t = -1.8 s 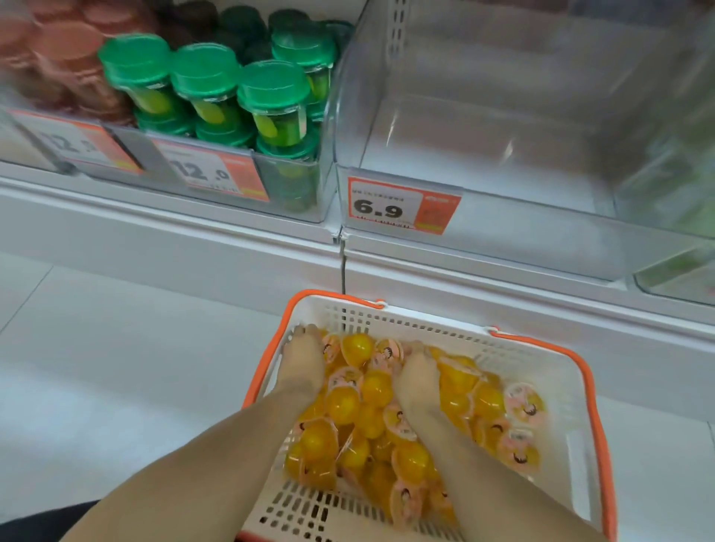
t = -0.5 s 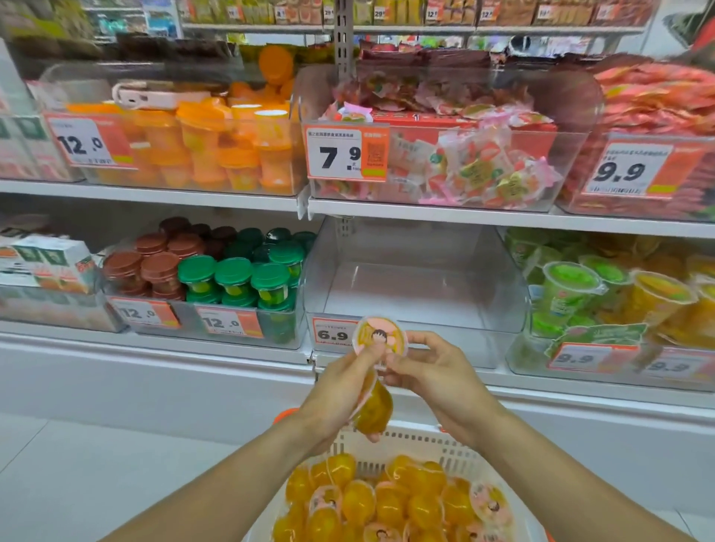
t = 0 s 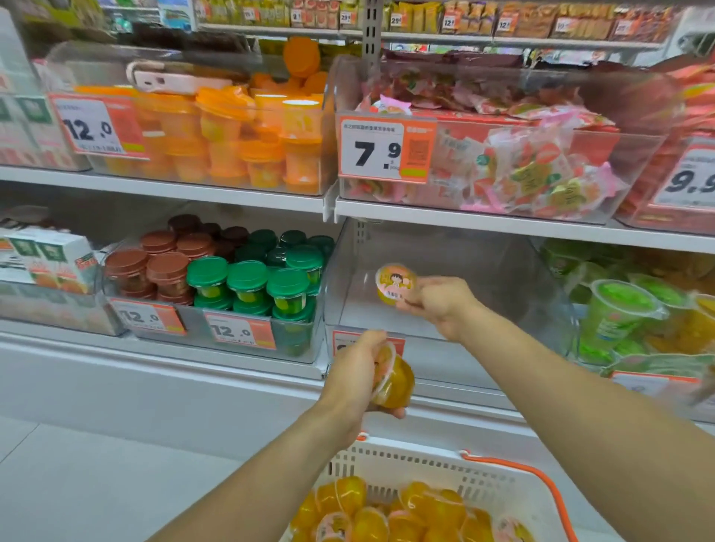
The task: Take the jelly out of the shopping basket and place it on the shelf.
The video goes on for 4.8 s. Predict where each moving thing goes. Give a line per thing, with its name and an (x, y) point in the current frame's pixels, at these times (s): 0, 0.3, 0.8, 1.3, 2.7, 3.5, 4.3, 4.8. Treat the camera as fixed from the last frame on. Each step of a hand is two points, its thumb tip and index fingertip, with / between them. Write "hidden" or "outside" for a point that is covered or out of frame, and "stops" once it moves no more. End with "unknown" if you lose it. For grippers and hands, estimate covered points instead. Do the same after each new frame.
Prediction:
orange jelly cup: (394, 284) (374, 284) (364, 269) stops
orange jelly cup: (390, 378) (383, 326) (373, 322) (368, 318) (361, 285) stops
orange jelly cup: hidden hidden hidden hidden hidden (333, 534) (308, 513) (330, 412)
left hand: (386, 334)/(400, 359) (362, 300)/(364, 306) (363, 292)/(360, 297) (349, 303)/(354, 290) (347, 328)/(344, 336) outside/(333, 531) (338, 480)/(350, 493) (354, 362)/(376, 372)
right hand: (399, 298)/(406, 288) (373, 291)/(377, 289) (354, 266)/(369, 269) (368, 260)/(360, 284) (393, 273)/(389, 272) outside (386, 510)/(383, 503) (372, 395)/(371, 372)

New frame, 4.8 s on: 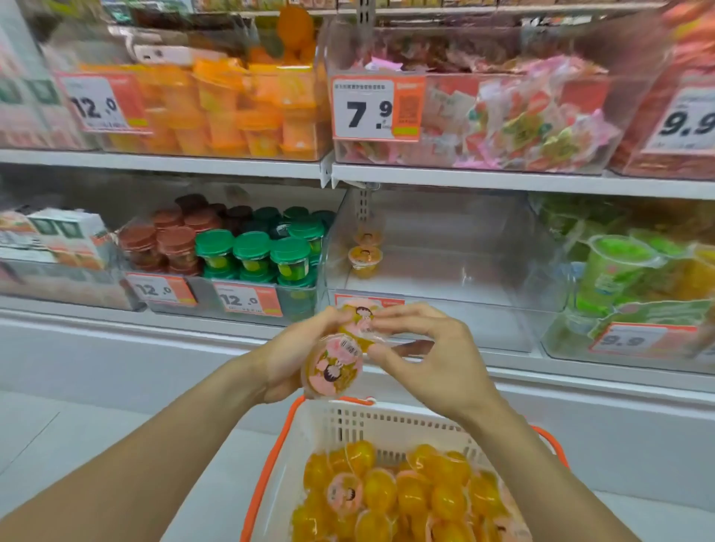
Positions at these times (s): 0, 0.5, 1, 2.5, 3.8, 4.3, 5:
orange jelly cup: (360, 322) (369, 260) (359, 280) stops
orange jelly cup: (333, 364) (337, 326) (340, 322) (391, 259) (400, 244) stops
orange jelly cup: hidden hidden hidden hidden hidden (442, 479) (436, 455)
left hand: (354, 316)/(376, 327) (335, 272)/(360, 305) (341, 286)/(352, 299) (372, 300)/(364, 240) (359, 321)/(373, 308) (368, 503)/(353, 464) (339, 461)/(338, 467)
right hand: (371, 344)/(369, 322) (386, 268)/(384, 272) (376, 289)/(375, 292) (399, 271)/(407, 261) (413, 256)/(409, 254) (444, 490)/(436, 453) (427, 468)/(436, 451)

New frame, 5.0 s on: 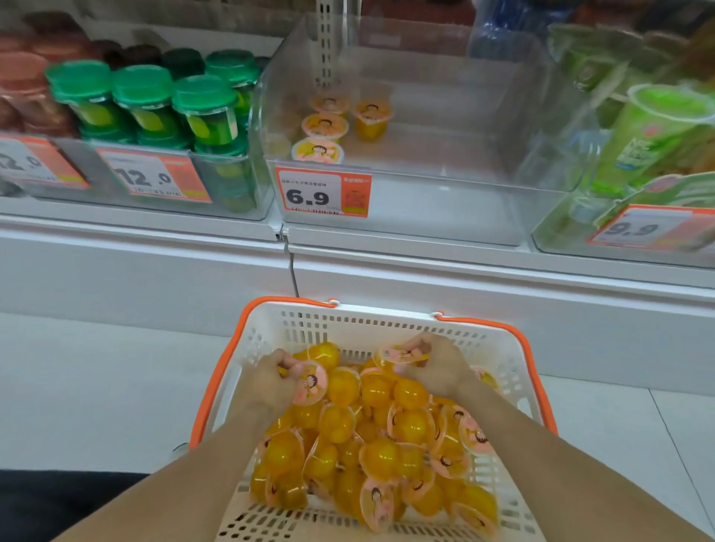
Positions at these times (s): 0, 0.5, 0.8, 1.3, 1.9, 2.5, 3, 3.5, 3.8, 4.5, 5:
orange jelly cup: (402, 356) (379, 266) (368, 214) (372, 121) (372, 146) (370, 137) stops
orange jelly cup: (307, 382) (314, 318) (312, 282) (335, 223) (326, 200) (331, 187) (327, 146) (378, 174) (370, 166) stops
left hand: (300, 364)/(298, 370) (352, 234)/(364, 308) (370, 216)/(371, 253) (310, 135)/(341, 186) (303, 175)/(323, 180) (310, 160)/(307, 172) (312, 124)/(313, 114) (320, 170)/(323, 170) (326, 179)/(328, 183) (344, 351)/(338, 351) (353, 395)/(349, 369)
right hand: (392, 368)/(403, 352) (393, 288)/(378, 239) (389, 241)/(377, 178) (396, 124)/(390, 122) (389, 150)/(394, 155) (377, 129)/(383, 144) (344, 134)/(357, 138) (400, 177)/(401, 184) (384, 167)/(387, 174) (441, 301)/(438, 308) (466, 396)/(482, 372)

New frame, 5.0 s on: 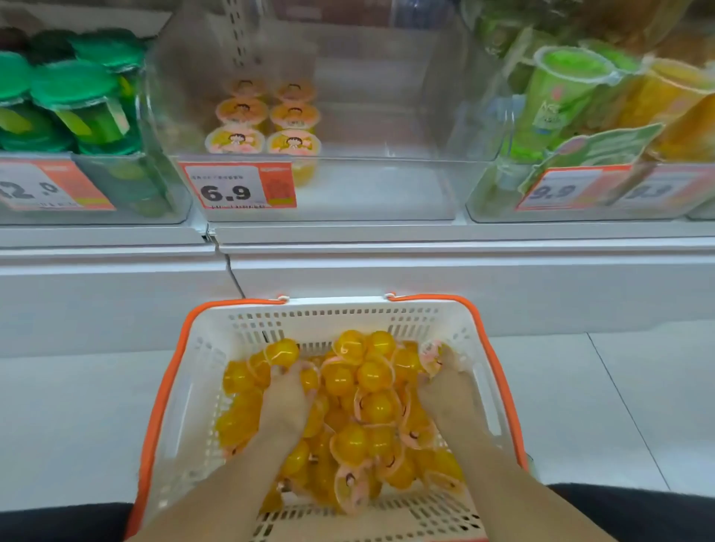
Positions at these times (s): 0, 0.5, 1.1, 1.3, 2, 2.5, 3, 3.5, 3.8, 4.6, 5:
orange jelly cup: (435, 359) (436, 357) (388, 374) (367, 384) (358, 138) (349, 118) (338, 92) stops
orange jelly cup: (306, 378) (312, 359) (331, 425) (328, 427) (318, 258) (274, 178) (283, 169) (281, 130) (310, 122) (352, 120) (349, 125)
left hand: (316, 389)/(309, 363) (302, 335)/(333, 343) (349, 391)/(359, 408) (355, 360)/(374, 397) (355, 161)/(372, 215) (286, 133)/(320, 160) (296, 136)/(314, 154) (259, 104)/(303, 119) (304, 109)/(302, 125) (295, 155)/(287, 135) (300, 158)/(305, 142)
right hand: (426, 371)/(438, 345) (442, 377)/(443, 365) (406, 392)/(402, 379) (399, 394)/(388, 384) (386, 151)/(393, 158) (366, 127)/(356, 124) (337, 94)/(343, 98) (286, 98)/(320, 123) (349, 128)/(331, 118) (377, 121)/(370, 126) (378, 127)/(377, 119)

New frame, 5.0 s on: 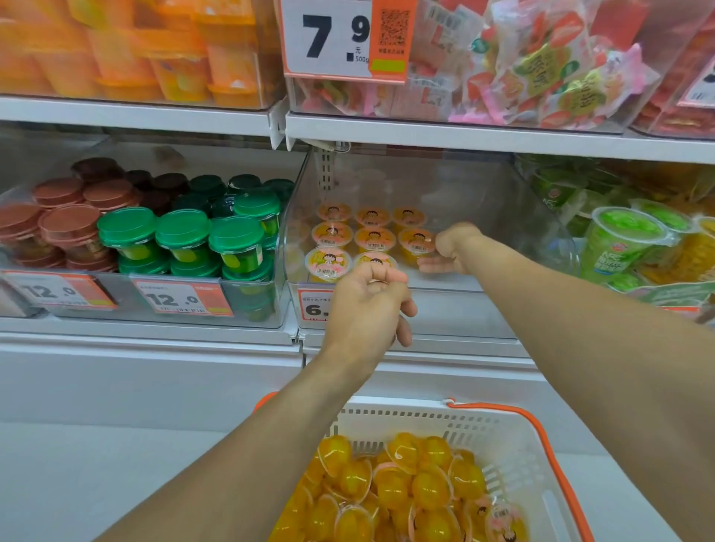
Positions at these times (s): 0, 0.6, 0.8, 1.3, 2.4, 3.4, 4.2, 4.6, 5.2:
orange jelly cup: hidden hidden hidden hidden (462, 396) (423, 271) stops
orange jelly cup: hidden hidden hidden (358, 523) (404, 446) (418, 403) (418, 296) (455, 212) (446, 226)
left hand: (397, 293)/(404, 282) (400, 435)/(389, 445) (372, 509)/(361, 488) (370, 541)/(358, 503) (471, 394)/(478, 426) (437, 370)/(440, 373) (421, 284)/(439, 285) (394, 315)/(384, 273) (393, 318)/(390, 280)
right hand: (443, 247)/(439, 238) (460, 302)/(452, 310) (426, 458)/(421, 464) outside/(492, 509) (481, 410)/(483, 415) (430, 283)/(430, 290) (438, 314)/(438, 299) (480, 225)/(474, 214) (439, 218)/(444, 219)

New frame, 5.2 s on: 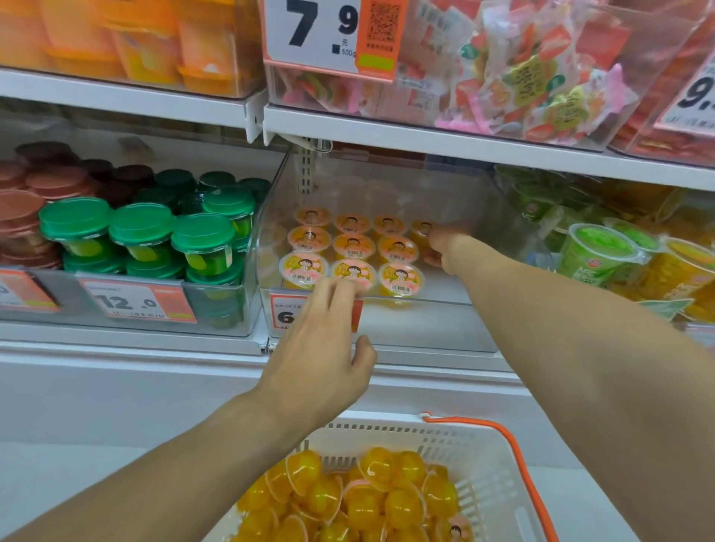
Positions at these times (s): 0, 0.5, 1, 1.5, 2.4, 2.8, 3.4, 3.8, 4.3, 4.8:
orange jelly cup: hidden hidden hidden hidden (416, 407) (434, 344) (439, 256) (436, 254) (455, 258) (455, 258)
orange jelly cup: hidden hidden hidden hidden (352, 446) (376, 406) (312, 365) (337, 377) (361, 346) (433, 337)
left hand: (372, 328)/(370, 288) (371, 365)/(381, 366) outside outside (399, 366)/(401, 394) (389, 339)/(408, 364) (326, 302)/(332, 315) (350, 320)/(356, 337) (362, 284)/(370, 303) (419, 341)/(392, 302)
right hand: (419, 228)/(424, 229) (454, 233)/(446, 236) outside outside (452, 358)/(424, 428) (471, 337)/(453, 365) (454, 271)/(443, 262) (451, 274)/(439, 268) (382, 314)/(372, 360) (451, 340)/(434, 310)

